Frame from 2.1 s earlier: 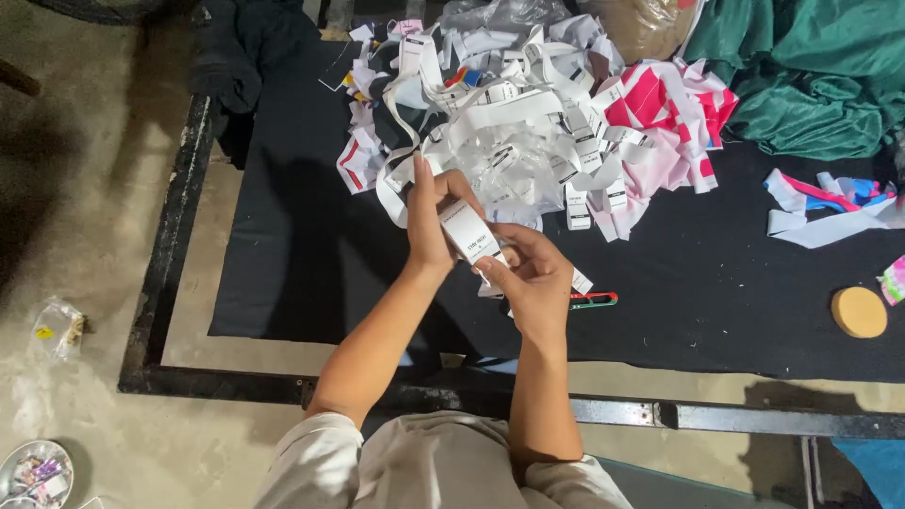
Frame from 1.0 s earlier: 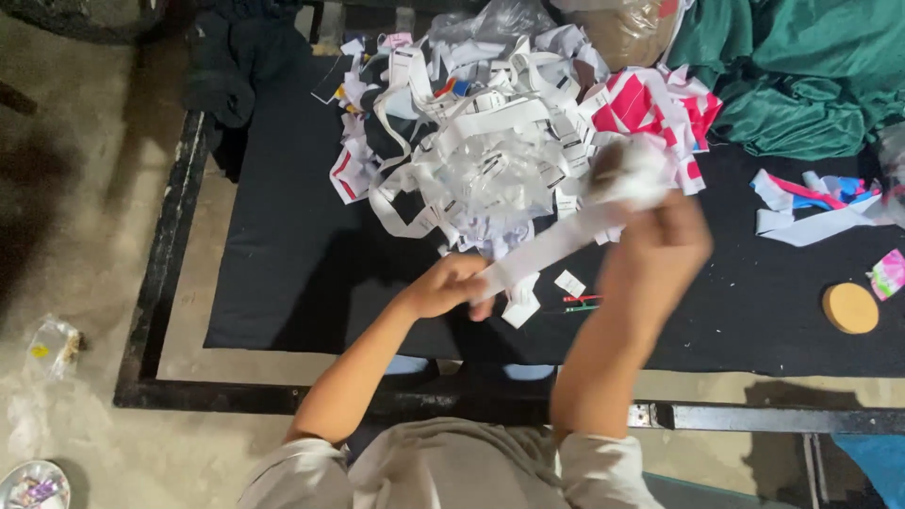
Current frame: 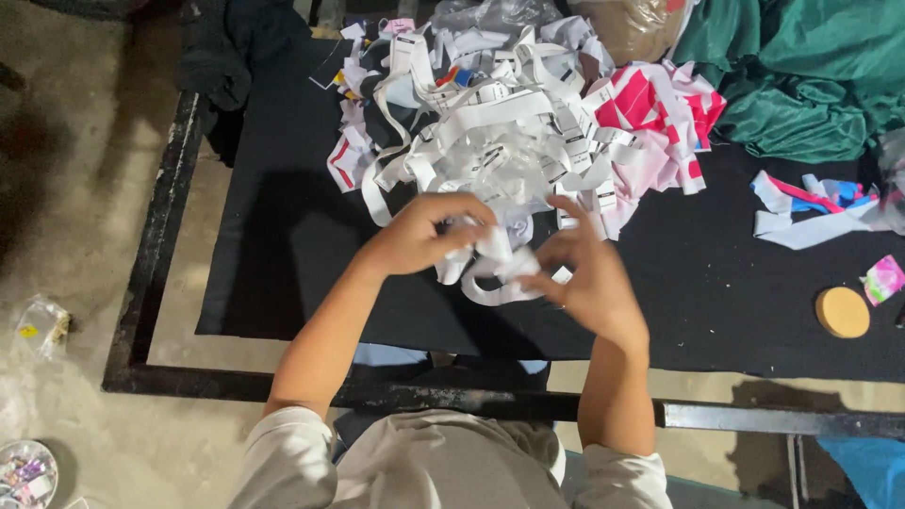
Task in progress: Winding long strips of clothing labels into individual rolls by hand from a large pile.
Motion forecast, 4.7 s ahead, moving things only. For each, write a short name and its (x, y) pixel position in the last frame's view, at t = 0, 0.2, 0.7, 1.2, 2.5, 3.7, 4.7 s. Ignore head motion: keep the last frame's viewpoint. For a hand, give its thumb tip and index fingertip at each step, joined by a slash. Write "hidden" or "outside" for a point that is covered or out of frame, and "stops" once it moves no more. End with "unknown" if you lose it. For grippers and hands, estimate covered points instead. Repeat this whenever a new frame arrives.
roll of white clothing labels: (506, 263) (494, 294) (487, 312) (649, 232) (614, 153) (512, 267) (526, 201)
tangled heap of white label strip: (474, 124) (474, 124) (474, 124) (477, 123) (445, 166) (438, 165) (438, 165)
left hand: (486, 233)/(500, 224) (499, 249)/(507, 244) (497, 270)/(509, 249) (435, 201)/(430, 203) (408, 190)/(397, 157) (497, 296)/(498, 265) (511, 233)/(511, 223)
right hand: (518, 282)/(550, 200) (501, 307)/(500, 266) (500, 327)/(486, 286) (649, 251)/(677, 235) (604, 190)/(626, 157) (501, 272)/(548, 215) (526, 222)/(557, 178)

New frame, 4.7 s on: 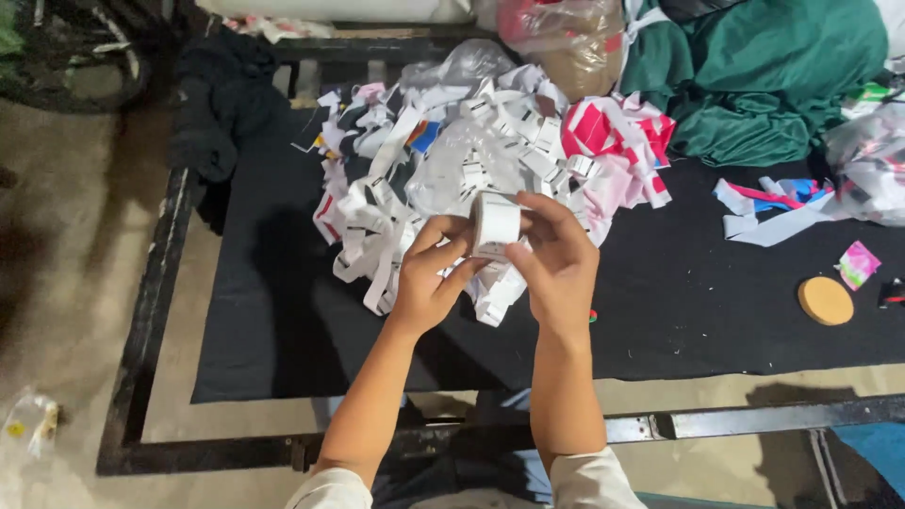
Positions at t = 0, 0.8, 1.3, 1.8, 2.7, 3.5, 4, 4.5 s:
roll of white clothing labels: (496, 223) (516, 249) (510, 247) (505, 248) (476, 287) (444, 256) (453, 259) (464, 247)
left hand: (487, 255)/(486, 246) (502, 277)/(504, 265) (486, 275)/(503, 255) (490, 280)/(508, 262) (463, 280)/(479, 253) (427, 256)/(431, 208) (436, 257)/(433, 207) (443, 232)/(457, 209)
right hand: (498, 241)/(522, 198) (516, 266)/(553, 222) (507, 263)/(536, 225) (500, 265)/(529, 227) (498, 312)/(500, 251) (498, 297)/(502, 251) (491, 300)/(493, 257) (471, 274)/(476, 256)

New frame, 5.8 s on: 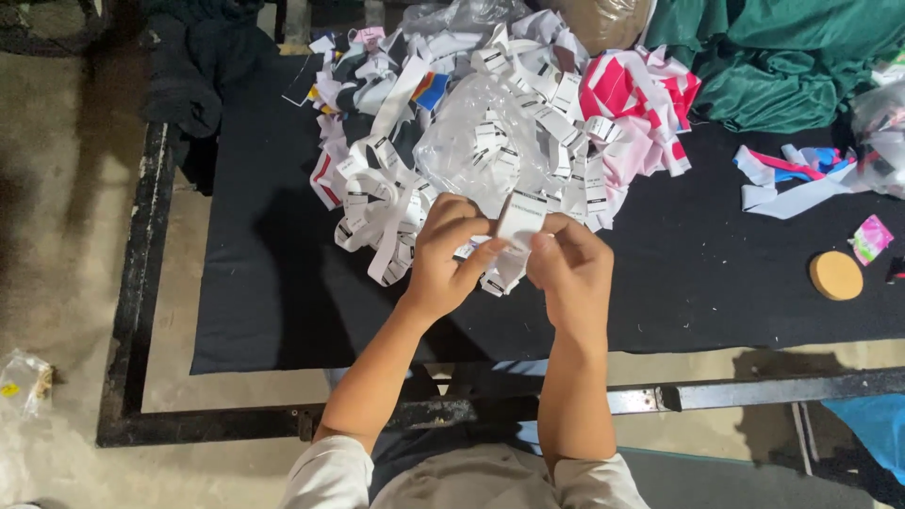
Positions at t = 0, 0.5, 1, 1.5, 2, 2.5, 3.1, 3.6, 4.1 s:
roll of white clothing labels: (519, 222) (508, 224) (497, 226) (510, 220) (516, 215) (520, 212) (527, 206) (532, 208) (522, 205)
left hand: (503, 237)/(502, 233) (499, 234)/(496, 232) (501, 251)/(491, 244) (505, 251)/(489, 242) (501, 241)/(500, 231) (496, 234)/(507, 218) (505, 238)/(505, 199) (518, 242)/(493, 223) (509, 242)/(486, 242)
right hand: (537, 237)/(528, 240) (494, 252)/(506, 232) (491, 264)/(496, 227) (517, 245)/(513, 230) (519, 245)/(521, 240) (519, 235)/(526, 234) (528, 231)/(533, 232) (529, 235)/(535, 232) (522, 226)/(529, 226)

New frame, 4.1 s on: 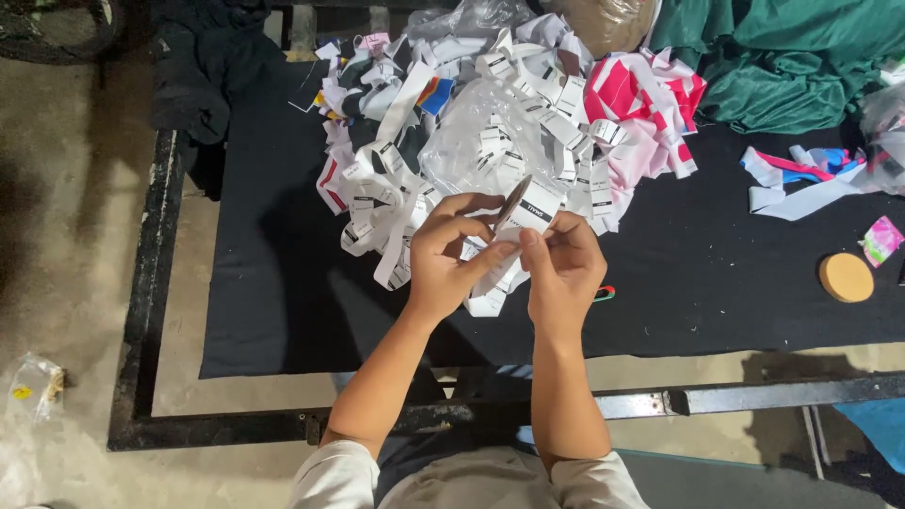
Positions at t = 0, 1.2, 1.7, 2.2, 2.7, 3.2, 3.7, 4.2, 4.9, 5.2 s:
roll of white clothing labels: (527, 209) (531, 223) (517, 222) (518, 305) (284, 406) (454, 213) (485, 223) (488, 216) (501, 211) (498, 214)
left hand: (514, 246)/(492, 246) (514, 258)/(498, 254) (515, 251)/(486, 214) (496, 328)/(496, 292) (233, 406)/(224, 375) (449, 223)/(428, 213) (480, 235)/(466, 214) (488, 240)/(481, 209) (490, 240)/(497, 212) (492, 245)/(487, 204)
right hand: (527, 230)/(534, 229) (545, 235)/(531, 244) (535, 223)/(522, 234) (581, 196)/(534, 192) (762, 126)/(730, 120) (527, 234)/(544, 203) (486, 256)/(490, 241) (487, 246)/(486, 232) (514, 246)/(528, 219) (512, 248)/(526, 224)

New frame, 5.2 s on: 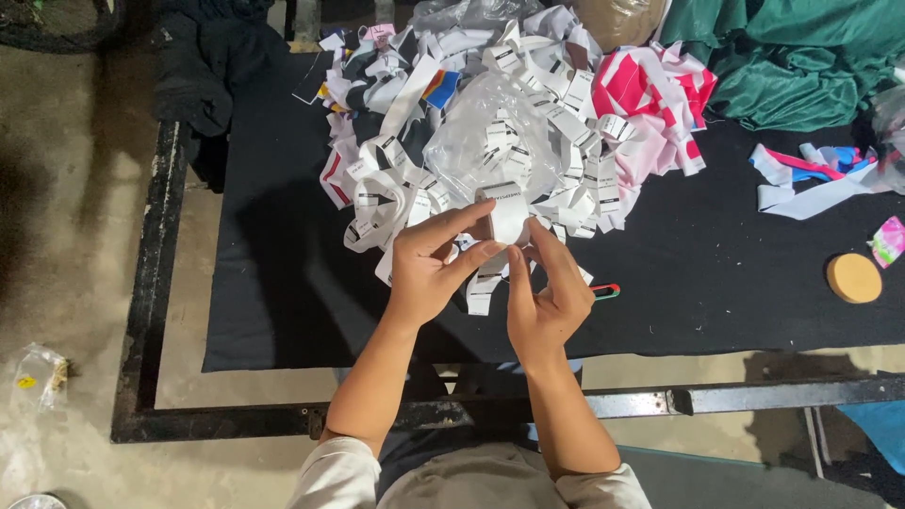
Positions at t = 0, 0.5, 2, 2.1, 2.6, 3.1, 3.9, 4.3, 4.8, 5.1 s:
roll of white clothing labels: (503, 213) (501, 215) (517, 225) (522, 228) (530, 240) (527, 265) (526, 199) (525, 198) (484, 217) (500, 199)
left hand: (497, 244)/(492, 203) (481, 238)/(487, 207) (496, 249)/(503, 212) (498, 251)/(508, 214) (516, 272)/(523, 223) (520, 298)/(507, 245) (532, 242)/(507, 177) (522, 244)/(503, 186) (489, 234)/(458, 184) (501, 218)/(469, 175)
right hand: (517, 247)/(532, 223) (513, 248)/(529, 224) (502, 252)/(530, 241) (505, 257)/(535, 246) (522, 272)/(557, 245) (539, 275)/(565, 258) (526, 240)/(555, 206) (528, 238)/(556, 207) (496, 249)/(512, 205) (500, 230)/(531, 181)

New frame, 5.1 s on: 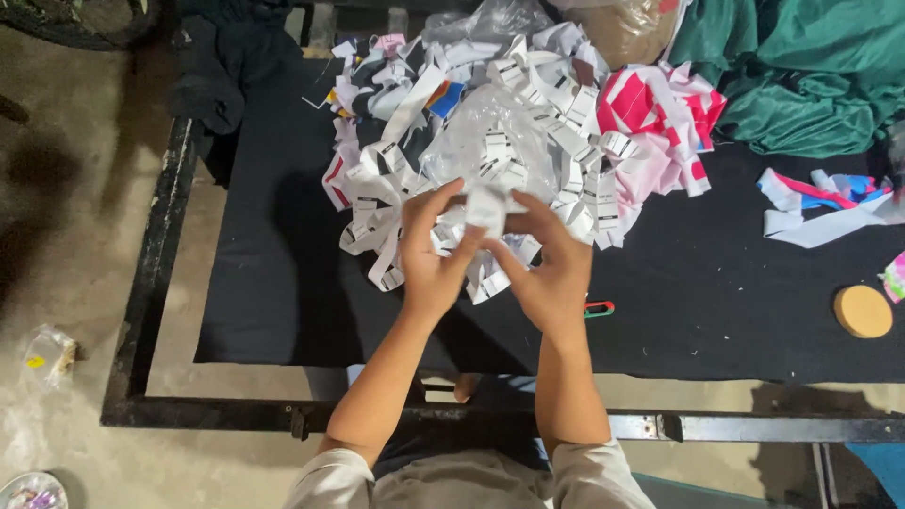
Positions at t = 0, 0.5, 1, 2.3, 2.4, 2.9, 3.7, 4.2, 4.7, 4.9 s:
roll of white clothing labels: (486, 209) (635, 182) (728, 193) (701, 182) (697, 178) (643, 168) (606, 171) (628, 173) stops
tangled heap of white label strip: (438, 177) (438, 177) (422, 201) (446, 164) (446, 164) (440, 165) (446, 163) (468, 136) (496, 106) (483, 125)
left hand: (487, 228)/(457, 184) (397, 273)/(397, 251) (407, 242)/(381, 195) (457, 131)/(457, 116) (460, 120)/(465, 114) (503, 102)/(538, 57) (398, 233)/(360, 173) (416, 163)/(415, 135) (407, 97)/(414, 65) (399, 88)/(411, 54)
right hand: (484, 240)/(516, 193) (675, 198)/(677, 189) (747, 223)/(751, 226) (721, 207)/(733, 216) (717, 206)/(729, 213) (672, 191)/(688, 201) (634, 196)/(659, 196) (654, 205)/(678, 205) stops

